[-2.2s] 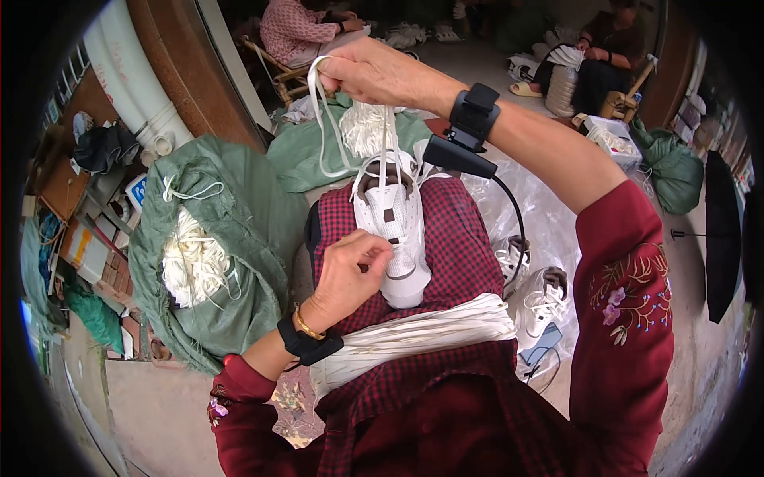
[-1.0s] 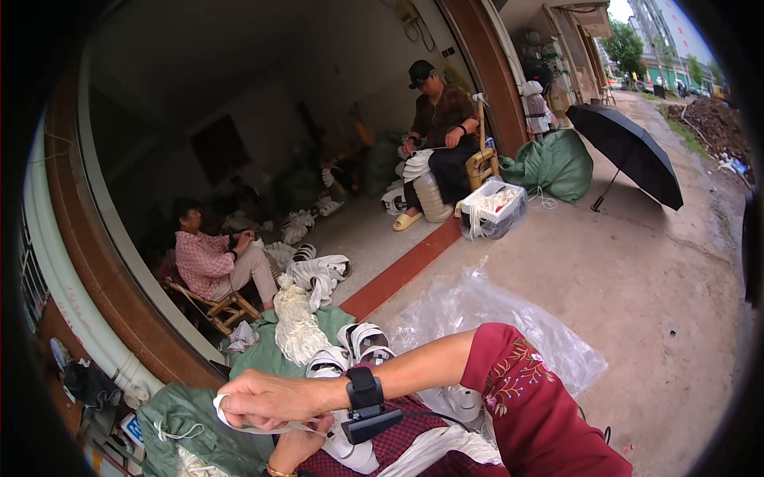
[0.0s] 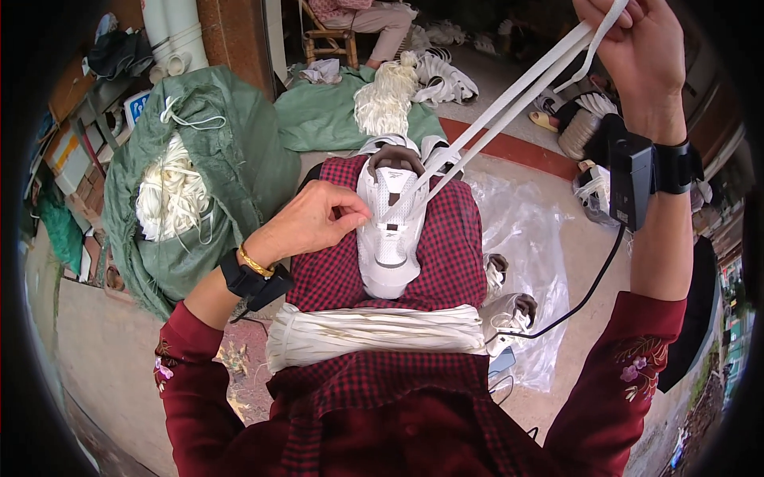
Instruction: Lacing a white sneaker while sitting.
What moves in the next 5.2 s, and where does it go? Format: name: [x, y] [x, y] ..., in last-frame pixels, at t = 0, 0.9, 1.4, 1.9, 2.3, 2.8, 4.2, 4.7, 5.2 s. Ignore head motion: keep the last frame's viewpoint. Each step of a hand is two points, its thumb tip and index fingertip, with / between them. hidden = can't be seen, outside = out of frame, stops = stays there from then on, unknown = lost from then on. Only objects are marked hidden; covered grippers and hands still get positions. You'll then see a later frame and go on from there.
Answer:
flat white shoelace: [501, 113] [397, 216] [390, 222] [376, 214] [389, 216] [405, 221] [396, 223] [377, 220] [410, 221]
left hand: [361, 216]/[363, 213] [268, 193]/[274, 185] [362, 224]/[367, 209] [317, 188]/[291, 203] [246, 167]/[241, 174] [396, 223]/[383, 195] [140, 191]/[144, 182] unknown

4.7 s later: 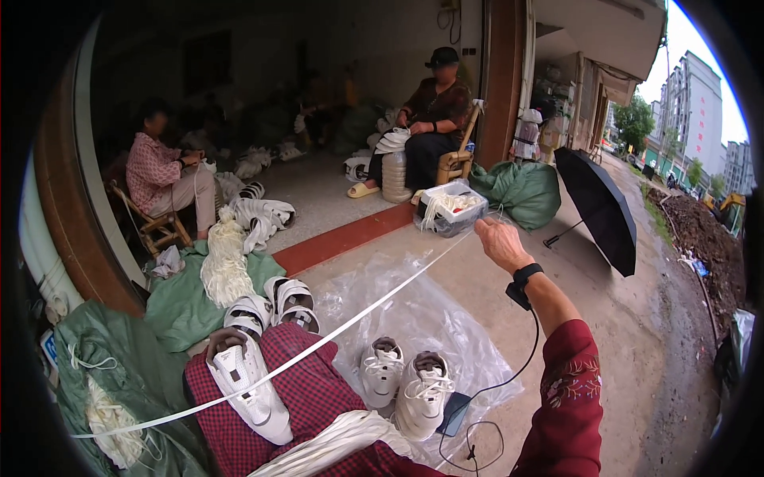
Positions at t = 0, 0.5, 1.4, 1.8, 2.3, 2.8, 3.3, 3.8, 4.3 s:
flat white shoelace: [253, 386] [236, 394] [253, 390] [254, 387] [253, 392] [255, 387] [256, 390] [242, 376] [243, 381]
right hand: [478, 233]/[481, 232] [398, 256]/[398, 253] [272, 376]/[274, 370] [271, 377]/[272, 372] [270, 374]/[256, 366] [278, 365]/[271, 369] [245, 360]/[260, 359] [218, 311]/[223, 325] [242, 370]/[249, 375]

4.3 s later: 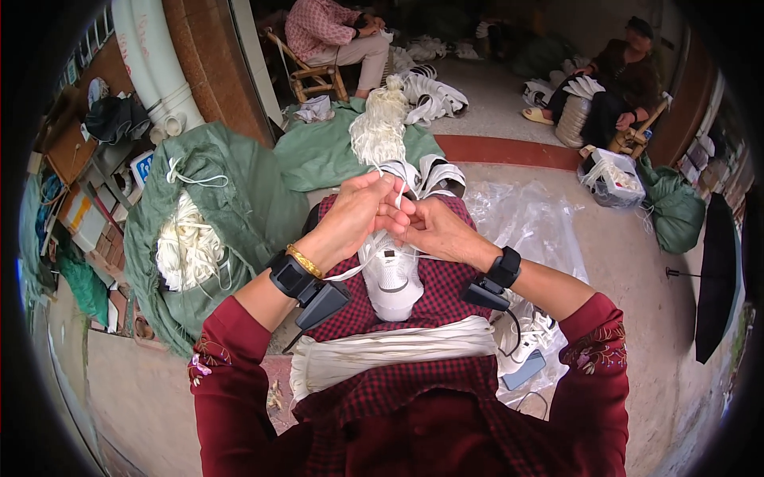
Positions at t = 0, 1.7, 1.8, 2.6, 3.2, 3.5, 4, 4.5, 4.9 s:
flat white shoelace: [388, 236] [389, 240] [391, 239] [396, 238] [362, 237] [364, 237] [375, 239] [386, 236] [385, 241]
left hand: [385, 177]/[399, 189] [373, 244]/[352, 252] [373, 244]/[354, 250] [363, 239]/[361, 234] [299, 224]/[285, 238] [303, 224]/[296, 231] [360, 243]/[355, 228] [283, 236]/[284, 229] [130, 229]/[130, 221]
right hand: [394, 224]/[395, 233] [420, 223]/[429, 224] [435, 213]/[443, 217] [435, 224]/[429, 217] [422, 242]/[403, 222] [423, 239]/[406, 225] [405, 232]/[405, 224] [496, 204]/[493, 197] [633, 160]/[634, 154]

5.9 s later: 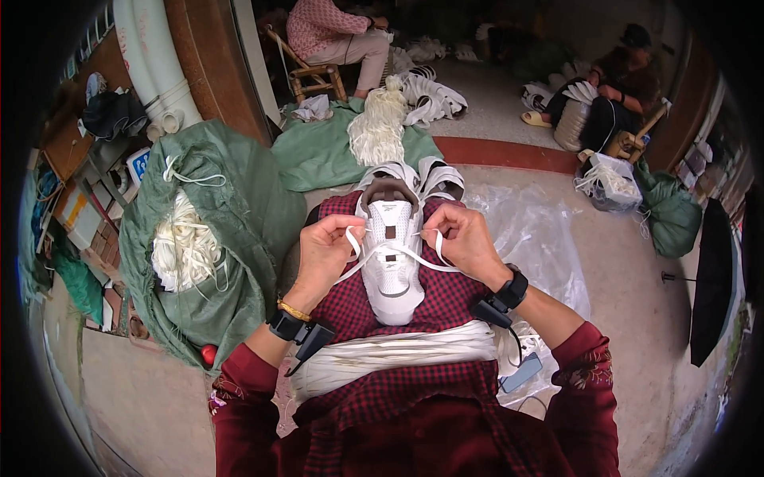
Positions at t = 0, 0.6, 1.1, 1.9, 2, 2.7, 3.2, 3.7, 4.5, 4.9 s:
flat white shoelace: [390, 248] [391, 247] [398, 250] [374, 249] [375, 249] [403, 249] [401, 254] [404, 255] [406, 254] [420, 240]
left hand: [360, 227]/[362, 222] [365, 236]/[365, 230] [368, 235]/[368, 223] [362, 237]/[361, 220] [363, 236]/[361, 219] [407, 215]/[404, 222] [373, 234]/[372, 231] [388, 235]/[382, 230] [388, 231]/[382, 226] [375, 223]/[372, 220]
right hand: [425, 237]/[428, 235] [419, 237]/[417, 224] [426, 212]/[408, 209] [377, 233]/[379, 225] [377, 234]/[381, 226] [423, 207]/[423, 197] [387, 208]/[382, 196] [387, 209]/[383, 199] [413, 223]/[402, 212] [529, 174]/[524, 172]

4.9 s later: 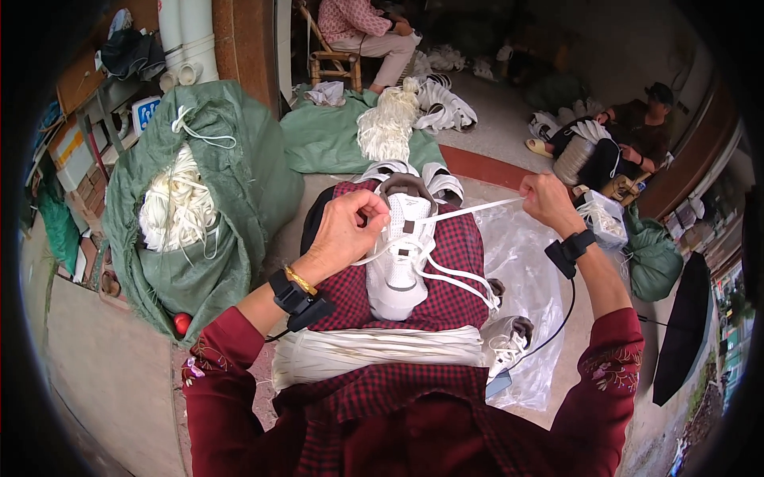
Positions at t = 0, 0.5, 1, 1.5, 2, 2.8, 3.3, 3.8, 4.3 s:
flat white shoelace: [418, 242] [422, 252] [415, 248] [416, 247] [396, 226] [413, 237] [400, 241] [395, 244] [393, 239]
left hand: [385, 217]/[382, 214] [405, 236]/[408, 233] [405, 232]/[408, 231] [398, 227]/[398, 223] [310, 188]/[311, 181] [408, 212]/[405, 195] [408, 204]/[413, 203] [386, 233]/[414, 196] [394, 232]/[386, 212]
right hand: [532, 196]/[528, 194] [424, 244]/[433, 248] [429, 241]/[433, 248] [430, 240]/[431, 215] [413, 184]/[405, 184] [438, 237]/[435, 237] [419, 229]/[422, 230] [412, 235]/[413, 233] [417, 233]/[417, 223]

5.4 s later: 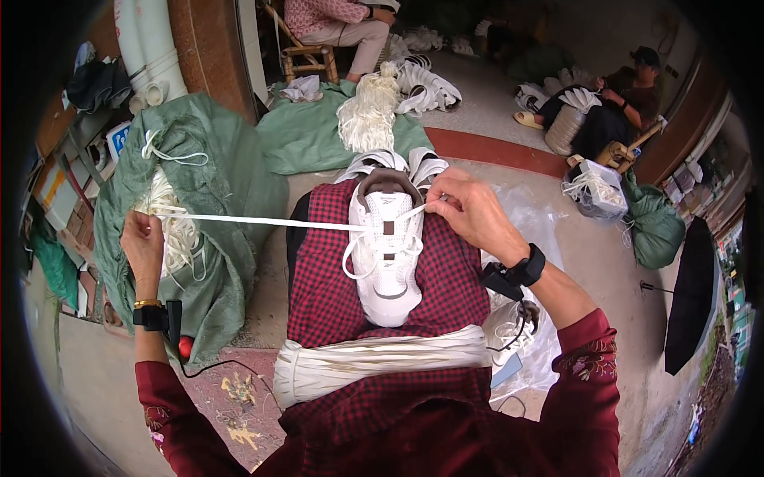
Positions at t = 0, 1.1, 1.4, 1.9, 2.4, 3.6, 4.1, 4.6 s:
white sneaker: [388, 248] [388, 248] [386, 247] [387, 247] [386, 246] [372, 248] [378, 243] [377, 251]
flat white shoelace: [361, 229] [388, 238] [380, 233] [385, 233] [397, 227] [366, 235] [375, 227] [375, 246]
left hand: [153, 216]/[148, 224] [350, 220]/[348, 211] [340, 213]/[325, 222] [352, 227]/[345, 212] [357, 223]/[345, 207] [359, 200]/[352, 199] [366, 201]/[354, 189] [354, 238]/[336, 235]
right hand: [430, 207]/[435, 199] [430, 237]/[421, 227] [429, 241]/[418, 218] [418, 229]/[413, 220] [433, 229]/[435, 218] [392, 219]/[392, 198] [377, 209]/[397, 203] [386, 226]/[393, 204]

